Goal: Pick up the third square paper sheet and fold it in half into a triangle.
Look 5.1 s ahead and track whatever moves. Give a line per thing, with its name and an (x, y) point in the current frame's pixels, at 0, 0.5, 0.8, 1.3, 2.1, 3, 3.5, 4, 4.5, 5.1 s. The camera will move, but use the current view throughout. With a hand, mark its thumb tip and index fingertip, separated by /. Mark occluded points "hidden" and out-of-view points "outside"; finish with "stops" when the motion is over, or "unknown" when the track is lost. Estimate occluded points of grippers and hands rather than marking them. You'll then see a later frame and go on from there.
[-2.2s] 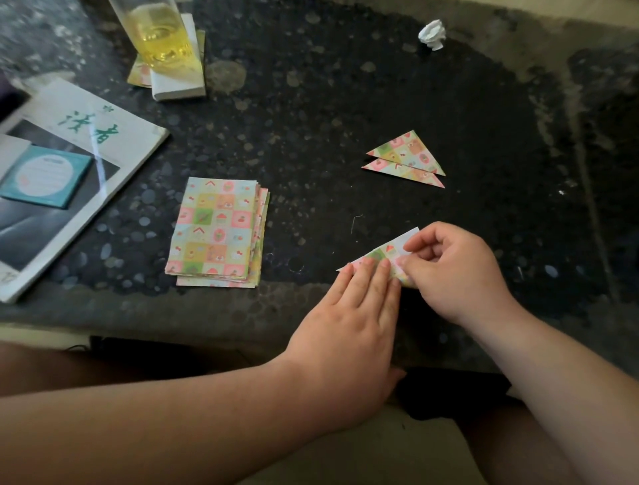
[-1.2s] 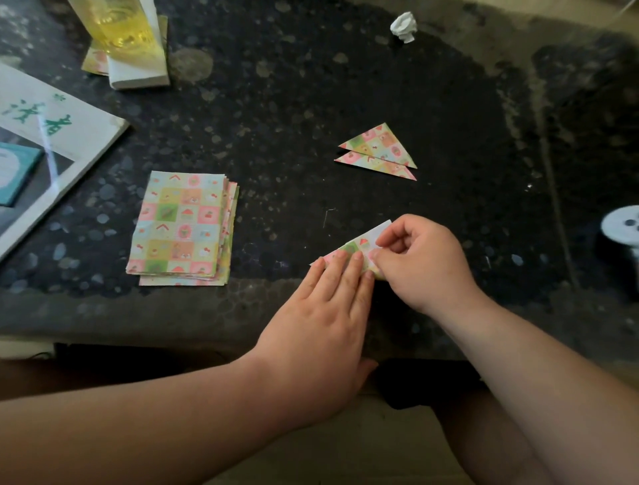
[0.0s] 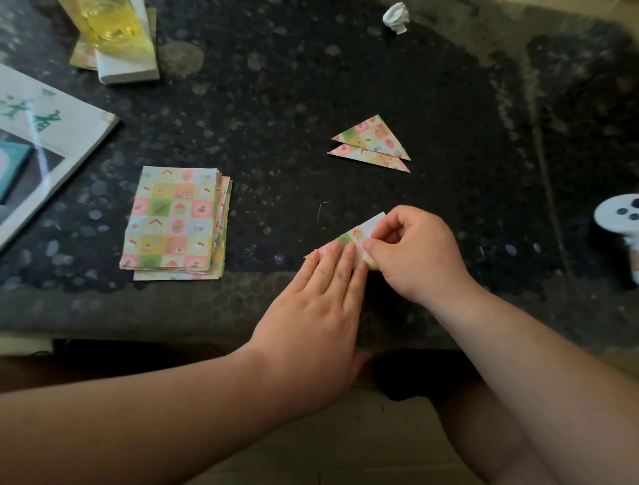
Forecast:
folded pastel patterned paper sheet: (358, 241) (358, 242) (359, 242) (361, 243) (366, 247) (363, 251) (361, 250) (371, 251) (372, 251) (372, 246)
left hand: (377, 339)/(364, 252) (371, 338)/(359, 250) (365, 333)/(362, 252) (362, 329)/(384, 254) (379, 355)/(369, 244) (350, 369)/(344, 252) (342, 356)/(351, 249) (339, 355)/(352, 249) (395, 336)/(358, 275) (355, 266)/(340, 265)
right hand: (366, 240)/(374, 239) (365, 240)/(373, 240) (365, 240)/(373, 240) (367, 241)/(378, 239) (364, 235)/(381, 241) (370, 258)/(374, 258) (359, 267)/(358, 267) (417, 288)/(421, 286) (387, 283)/(401, 289) (360, 272)/(367, 279)

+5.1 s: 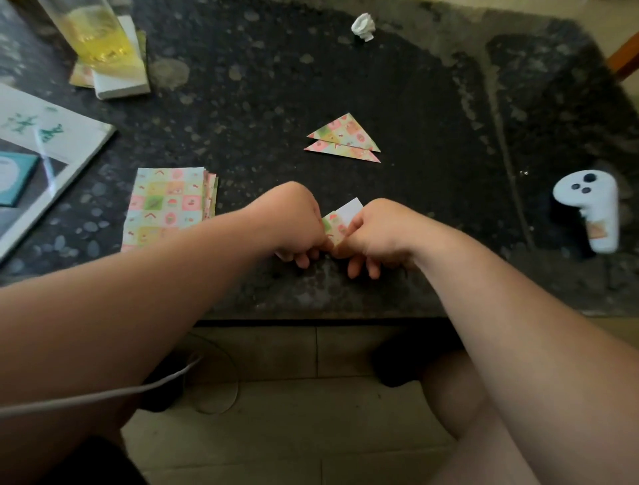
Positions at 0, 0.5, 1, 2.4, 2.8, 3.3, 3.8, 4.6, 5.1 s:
left hand: (331, 246)/(318, 246) (297, 242)/(285, 244) (266, 228)/(255, 233) (356, 316)/(340, 236) (354, 314)/(340, 235) (363, 312)/(342, 230) (373, 345)/(364, 240) (370, 348)/(359, 243) (329, 258)/(306, 265)
right hand: (336, 252)/(344, 258) (328, 250)/(342, 257) (329, 247)/(344, 256) (337, 223)/(340, 203) (345, 223)/(342, 200) (342, 222)/(342, 199) (345, 221)/(342, 204) (337, 248)/(364, 259) (337, 250)/(365, 257)

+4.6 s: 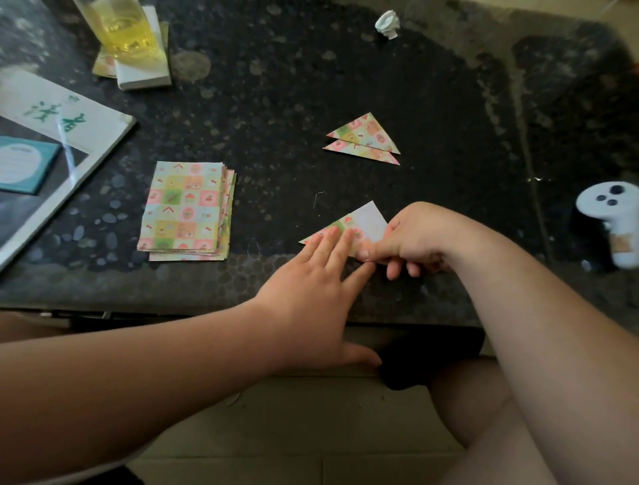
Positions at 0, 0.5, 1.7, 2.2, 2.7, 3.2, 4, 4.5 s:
left hand: (384, 354)/(376, 247) (345, 261)/(321, 266) (319, 249)/(307, 234) (321, 242)/(308, 247) (356, 323)/(347, 245) (364, 317)/(354, 244) (371, 325)/(356, 239) (376, 359)/(371, 272)
right hand: (353, 251)/(380, 263) (353, 252)/(380, 261) (353, 252)/(381, 259) (342, 233)/(362, 210) (345, 229)/(355, 219) (348, 230)/(356, 216) (355, 228)/(344, 214) (359, 268)/(338, 213)

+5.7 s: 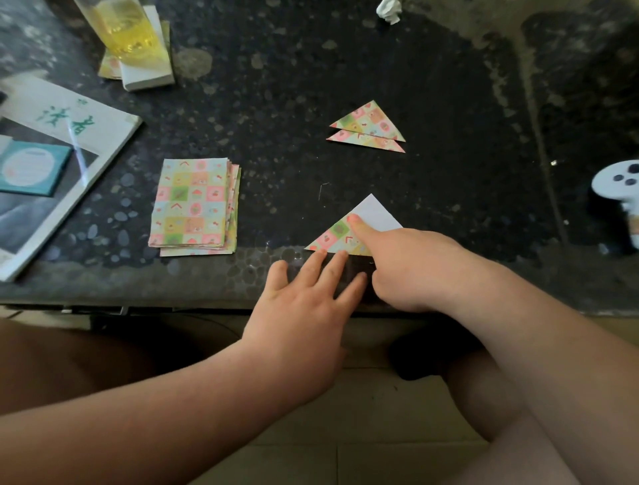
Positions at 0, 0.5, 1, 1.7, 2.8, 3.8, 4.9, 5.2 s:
folded pastel patterned paper sheet: (358, 229) (359, 229) (367, 229) (328, 214) (324, 222) (329, 212) stops
left hand: (347, 338)/(365, 260) (328, 335)/(334, 246) (362, 310)/(358, 236) (329, 265)/(333, 231) (308, 284)/(330, 238) (343, 253)/(336, 213) (324, 249)/(321, 243) (335, 237)/(329, 217)
right hand: (377, 260)/(350, 203) (378, 261)/(347, 203) (410, 198)/(402, 180) (349, 221)/(355, 207) (338, 276)/(327, 246) (356, 179)/(349, 172) (339, 264)/(337, 233) (356, 179)/(357, 185)

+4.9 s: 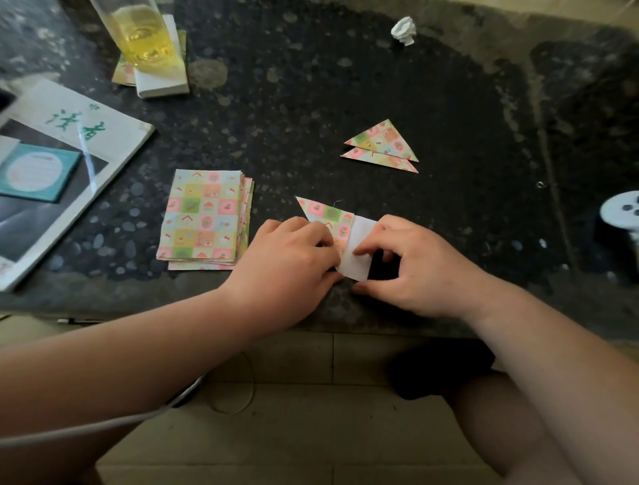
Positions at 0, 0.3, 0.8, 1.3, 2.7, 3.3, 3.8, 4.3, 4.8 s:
left hand: (337, 269)/(333, 262) (349, 257)/(343, 236) (332, 255)/(337, 255) (331, 263)/(332, 267) (314, 312)/(334, 268) (310, 309)/(330, 270) (309, 309)/(339, 267) (308, 311)/(336, 268) (319, 323)/(334, 266)
right hand: (353, 286)/(351, 253) (373, 201)/(375, 206) (370, 259)/(354, 252) (366, 262)/(363, 258) (345, 255)/(353, 263) stops

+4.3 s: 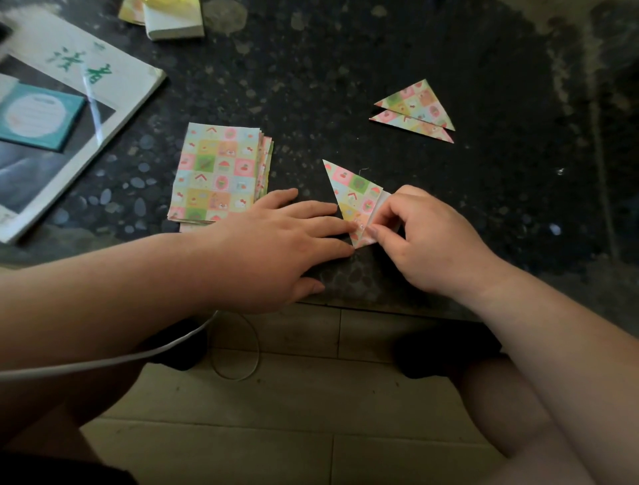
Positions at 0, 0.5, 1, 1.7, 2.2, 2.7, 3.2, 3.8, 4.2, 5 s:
left hand: (327, 285)/(359, 241) (340, 298)/(356, 239) (338, 303)/(359, 236) (353, 303)/(361, 234) (367, 306)/(356, 240) (385, 315)/(365, 246) (379, 316)/(369, 241) (380, 310)/(375, 236) (373, 281)/(379, 231) (331, 218)/(335, 222)
right hand: (367, 224)/(375, 233) (368, 225)/(377, 231) (369, 222)/(374, 228) (368, 219)/(374, 227) (368, 223)/(374, 225) (368, 237)/(382, 241) (412, 233)/(428, 226) (405, 238)/(426, 229) (382, 204)/(388, 178) (378, 243)/(370, 229)

